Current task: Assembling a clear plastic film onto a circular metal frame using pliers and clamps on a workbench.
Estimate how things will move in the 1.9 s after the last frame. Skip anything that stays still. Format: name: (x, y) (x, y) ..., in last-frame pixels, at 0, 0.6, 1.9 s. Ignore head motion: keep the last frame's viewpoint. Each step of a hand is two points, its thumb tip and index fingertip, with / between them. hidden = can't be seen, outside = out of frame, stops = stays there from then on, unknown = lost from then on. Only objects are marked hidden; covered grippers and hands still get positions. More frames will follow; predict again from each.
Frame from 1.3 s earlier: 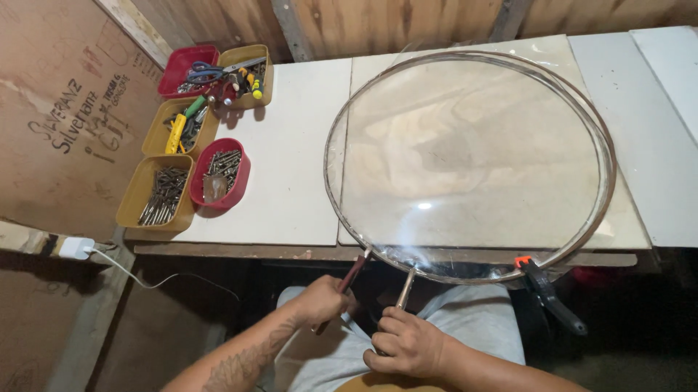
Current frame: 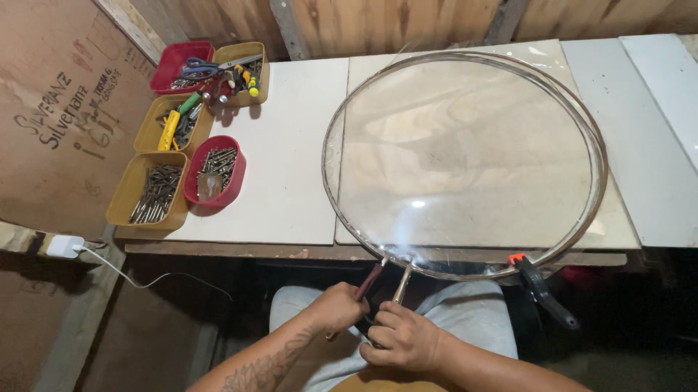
red-handled pliers: (363, 287) (357, 291) (295, 190)
left hand: (363, 307)/(354, 311) (354, 315)/(348, 313) (304, 218)/(292, 204)
right hand: (363, 344)/(367, 347) (363, 342)/(366, 347) (381, 281)/(371, 288)

